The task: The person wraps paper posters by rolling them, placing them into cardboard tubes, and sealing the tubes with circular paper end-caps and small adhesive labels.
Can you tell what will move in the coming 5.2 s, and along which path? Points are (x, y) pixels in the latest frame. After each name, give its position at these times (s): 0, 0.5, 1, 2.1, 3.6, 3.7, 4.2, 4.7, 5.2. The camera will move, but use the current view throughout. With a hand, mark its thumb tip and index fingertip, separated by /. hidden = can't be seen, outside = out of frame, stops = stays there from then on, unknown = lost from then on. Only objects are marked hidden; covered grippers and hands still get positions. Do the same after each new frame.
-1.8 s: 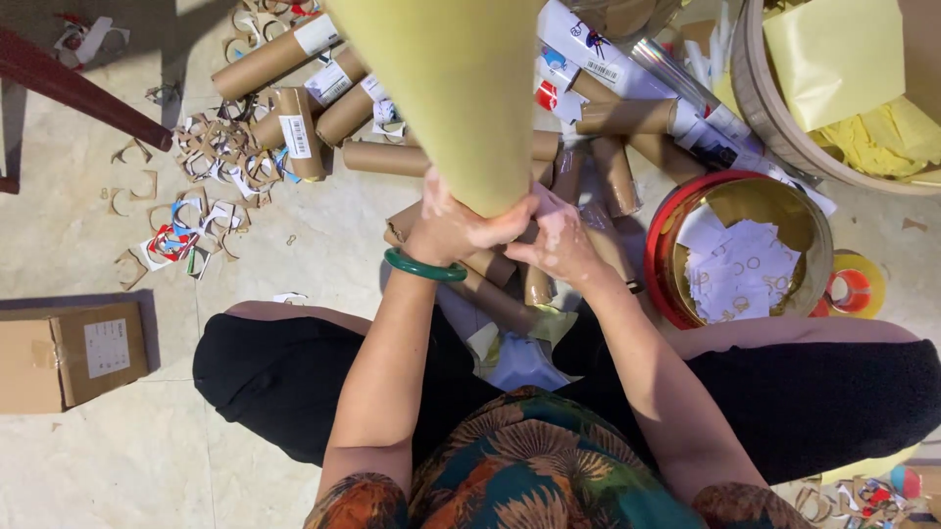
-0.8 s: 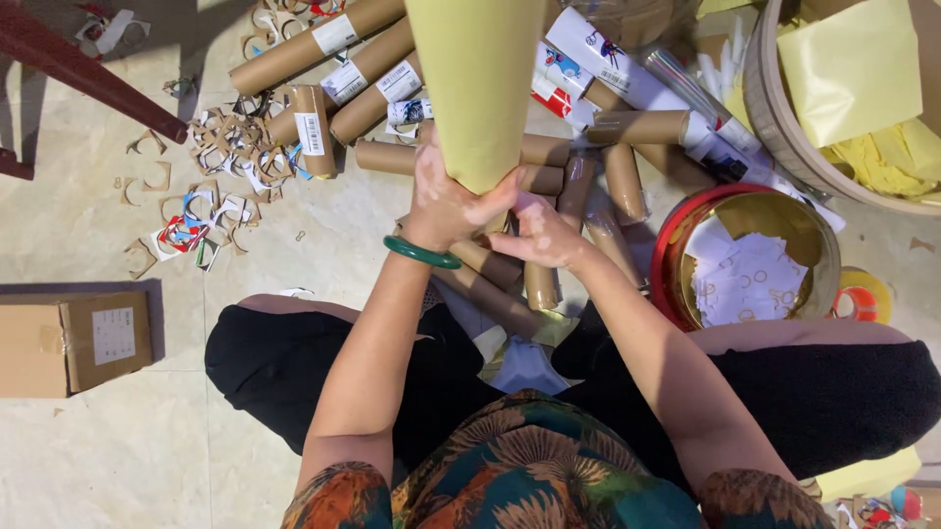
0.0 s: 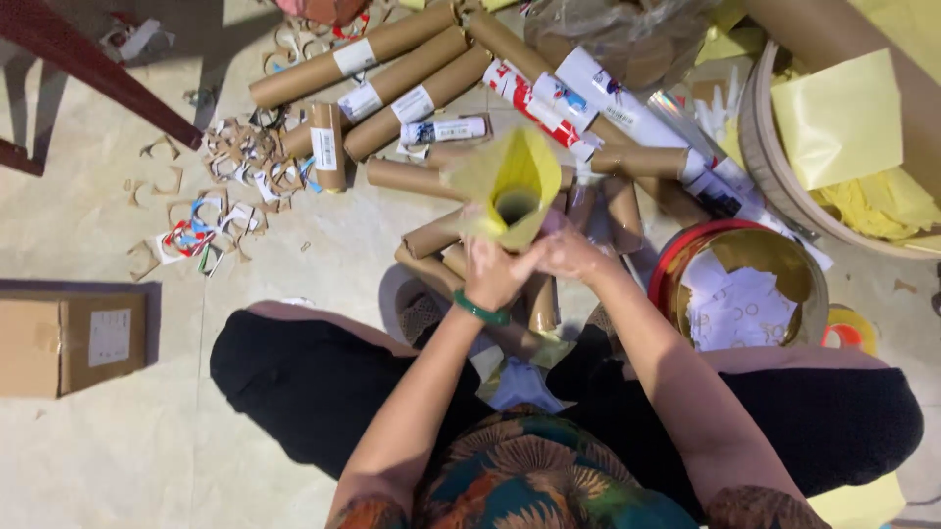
long yellow paper-wrapped roll: (515, 191) (526, 218) (557, 216) (538, 245) (541, 243) (507, 231) hidden hidden hidden
long cardboard tube with white label: hidden hidden hidden (525, 261) (497, 128) (488, 119) (377, 17) (357, 17) (357, 17)
left hand: (551, 242)/(521, 203) (563, 230)/(529, 191) (567, 227)/(532, 199) (528, 245)/(537, 206) (528, 176)/(519, 165) (511, 173)/(488, 157) (358, 80)/(336, 31) (437, 123)/(442, 116) (445, 142)/(446, 120)
right hand: (515, 254)/(507, 221) (532, 302)/(548, 198) (551, 224)/(575, 194) (552, 226)/(541, 215) (572, 226)/(547, 210) (544, 216)/(523, 201) (519, 184)/(511, 176) (544, 164)/(538, 159) (556, 168)/(550, 162)

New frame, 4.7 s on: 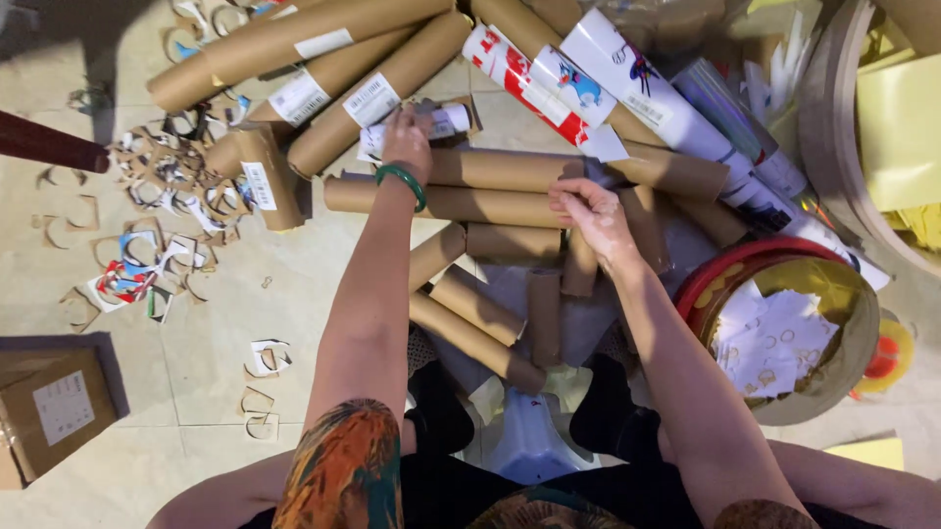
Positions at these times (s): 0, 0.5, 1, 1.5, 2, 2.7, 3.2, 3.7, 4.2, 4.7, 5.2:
small white rolled poster with dark blue print: (426, 128) (436, 150) (492, 226) (514, 281) (540, 284) (466, 266) (461, 247) (516, 246) (513, 243) (527, 259) (512, 251)
short cardboard tube with taped end: (643, 293) (643, 293) (643, 293) (613, 282) (570, 255) (493, 256) (493, 239) (556, 247) (576, 258) (576, 258) hidden
medium-short plain cardboard tube: (669, 170) (669, 170) (669, 170) (669, 170) (669, 170) (669, 170) (659, 94) (543, 158) stops
short plain cardboard tube: (715, 222) (715, 222) (715, 222) (715, 222) (715, 222) (715, 222) (715, 222) (670, 189) (636, 230) (591, 240) (549, 258)
white barcode label: (455, 150) (462, 151) (497, 200) (510, 255) (489, 250) (457, 243) (448, 228) (508, 225) (501, 211) (527, 230) (510, 222)
left hand: (420, 137)/(425, 124) (436, 168)/(433, 140) (487, 219)/(490, 219) (513, 279)/(522, 273) (528, 280)/(544, 275) (498, 274)/(483, 250) (489, 247)/(476, 230) (542, 253)/(534, 235) (505, 231)/(521, 238) (531, 255)/(533, 245) (506, 243)/(517, 231)
right hand: (564, 199)/(554, 191) (578, 201)/(568, 192) (555, 238)/(549, 230) (607, 308)/(648, 273) (599, 267)/(596, 244) (540, 256)/(536, 238) (672, 182)/(675, 150) (670, 212)/(686, 180) (628, 231)/(665, 193) (584, 250)/(610, 215) (559, 273)/(552, 233)

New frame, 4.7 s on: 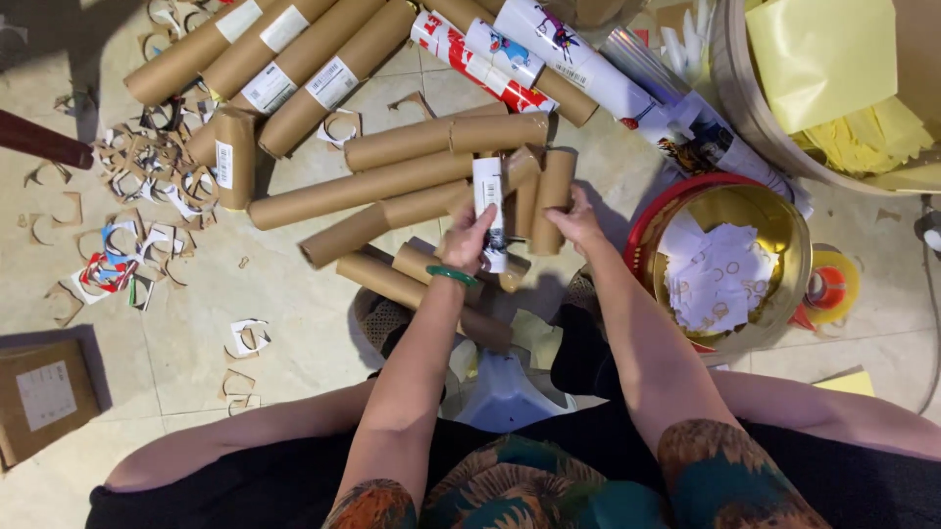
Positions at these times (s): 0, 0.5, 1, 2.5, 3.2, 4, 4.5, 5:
small white rolled poster with dark blue print: (490, 213) (472, 201) (470, 207) (601, 192) (398, 213) (414, 196) (455, 164) (587, 114)
short plain cardboard tube: (553, 201) (506, 205) (488, 241) stops
white barcode label: (488, 188) (468, 175) (469, 200) (607, 207) (455, 197) (437, 223) (426, 239) (426, 239)
left hand: (493, 210)/(496, 204) (467, 195)/(478, 187) (480, 227)/(459, 195) (600, 240)/(584, 185) (390, 201)/(406, 196) (418, 185)/(424, 181) (459, 165)/(458, 146) (599, 113)/(597, 97)
right hand: (547, 210)/(569, 180) (515, 218)/(509, 186) (480, 212)/(485, 202) (620, 211)/(626, 202) (462, 199)/(463, 182) (465, 231)/(461, 219) (509, 192)/(494, 191) (724, 133)/(722, 114)

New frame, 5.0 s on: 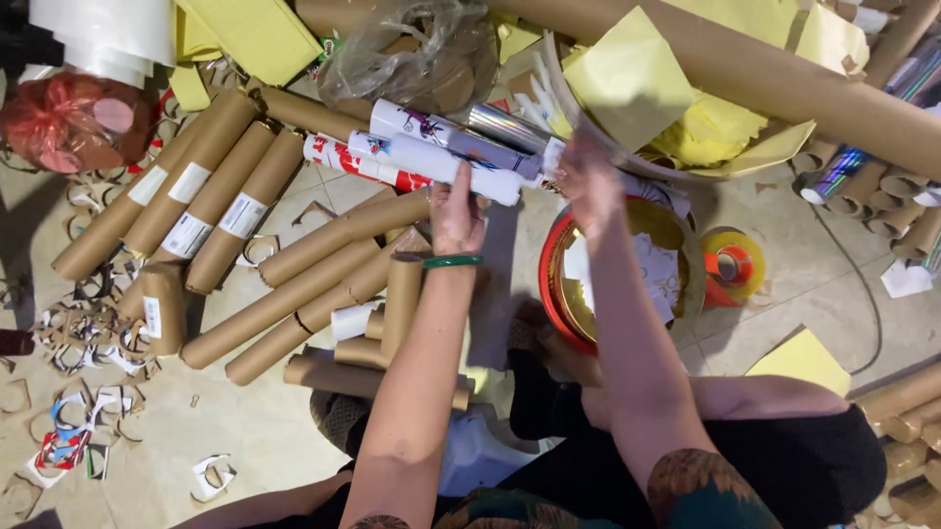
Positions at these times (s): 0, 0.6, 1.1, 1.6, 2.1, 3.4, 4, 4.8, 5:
small white rolled poster with dark blue print: (454, 170) (459, 193) (348, 228) (180, 298) (330, 297) (289, 232) (254, 226) (387, 236) (403, 230)
yellow backing paper sheet: (628, 81) (606, 87) (451, 121) (287, 263) (249, 304) (77, 298) (77, 298) (294, 230) (305, 229)
left hand: (463, 168)/(460, 155) (468, 191)/(464, 181) (350, 225)/(355, 217) (220, 302)/(177, 304) (339, 308)/(322, 305) (286, 248)/(288, 235) (262, 232)/(264, 223) (422, 265)/(390, 208) (423, 264)/(396, 206)
right hand: (578, 157)/(574, 142) (588, 142)/(600, 152) (438, 177)/(447, 158) (360, 280)/(346, 269) (366, 332)/(349, 311) (302, 206)/(299, 200) (487, 172)/(485, 147) (460, 211)/(454, 202) (464, 201)/(464, 189)

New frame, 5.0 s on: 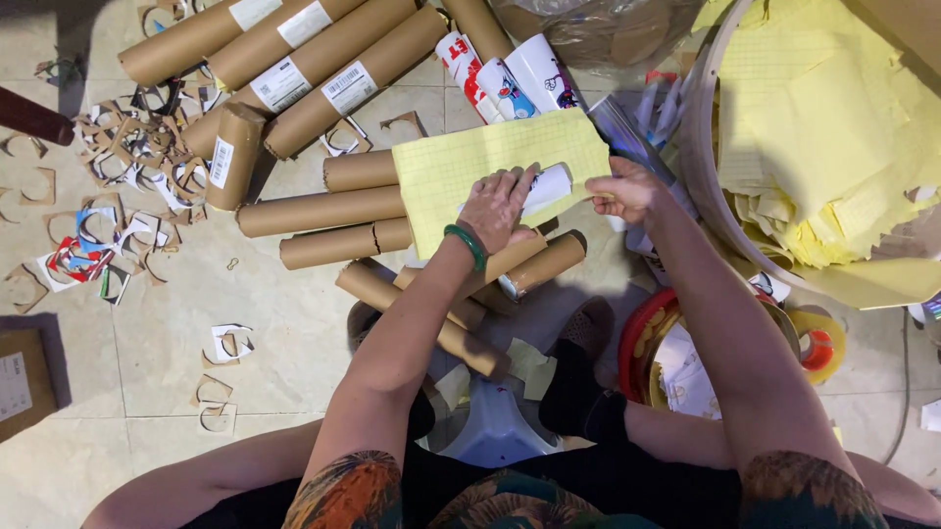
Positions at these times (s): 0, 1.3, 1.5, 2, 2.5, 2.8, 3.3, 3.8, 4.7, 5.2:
small white rolled poster with dark blue print: (526, 194) (477, 165) hidden hidden hidden hidden hidden hidden hidden hidden
yellow backing paper sheet: (503, 176) (475, 137) (480, 173) (465, 168) (526, 189) (540, 196) (471, 170) (453, 178) (451, 191) (451, 156)
left hand: (531, 236)/(533, 166) (505, 190)/(507, 185) (486, 171)/(477, 154) (482, 184)/(471, 161) (485, 214)/(487, 169) (504, 221)/(497, 182) (481, 189)/(487, 164) (446, 162)/(436, 138) (386, 133)/(400, 119) (470, 165)/(464, 149)
right hand: (589, 185)/(588, 170) (516, 203)/(517, 177) (500, 206)/(507, 182) (495, 224)/(491, 185) (535, 114)/(552, 114) (570, 113)/(570, 112) (505, 187)/(500, 162) (477, 247)/(473, 195) (486, 264)/(470, 239) (479, 236)/(494, 183)

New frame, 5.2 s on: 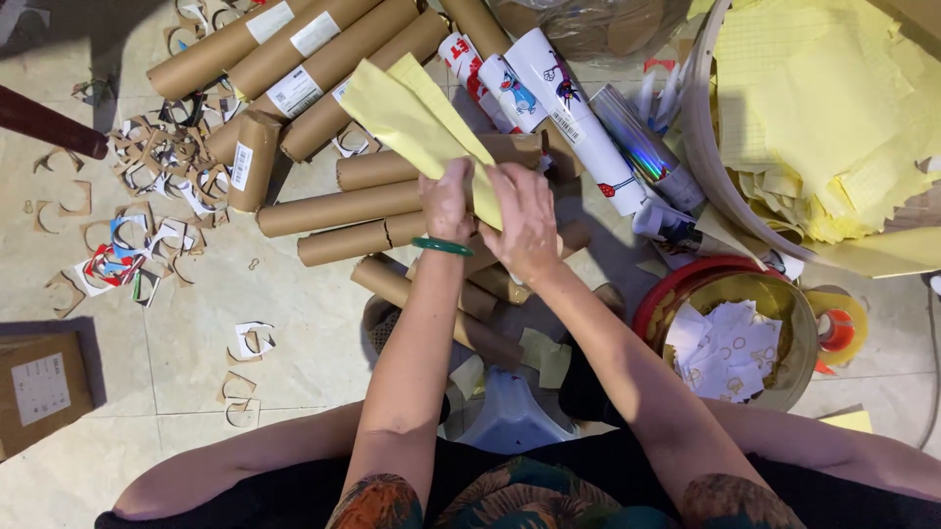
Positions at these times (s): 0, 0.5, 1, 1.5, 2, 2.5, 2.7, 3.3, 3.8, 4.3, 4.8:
yellow backing paper sheet: (438, 147) (461, 155) (441, 156) (510, 128) (477, 149) (445, 144) (457, 140) (514, 161) (427, 178) (406, 176) (412, 156)
left hand: (470, 161)/(464, 146) (491, 165)/(491, 143) (477, 156)/(463, 149) (525, 179)/(489, 131) (501, 165)/(492, 139) (495, 175)/(478, 135) (493, 168)/(485, 140) (519, 206)/(519, 178) (401, 147)/(417, 152) (397, 146)/(406, 154) (415, 129)/(425, 142)
right hand: (482, 229)/(494, 176) (476, 217)/(480, 163) (484, 216)/(505, 159) (501, 169)/(500, 130) (487, 242)/(484, 217) (484, 217)/(487, 178) (484, 210)/(495, 195) (597, 43)/(588, 36) (476, 195)/(461, 171) (495, 202)/(492, 181) (492, 196)/(503, 179)

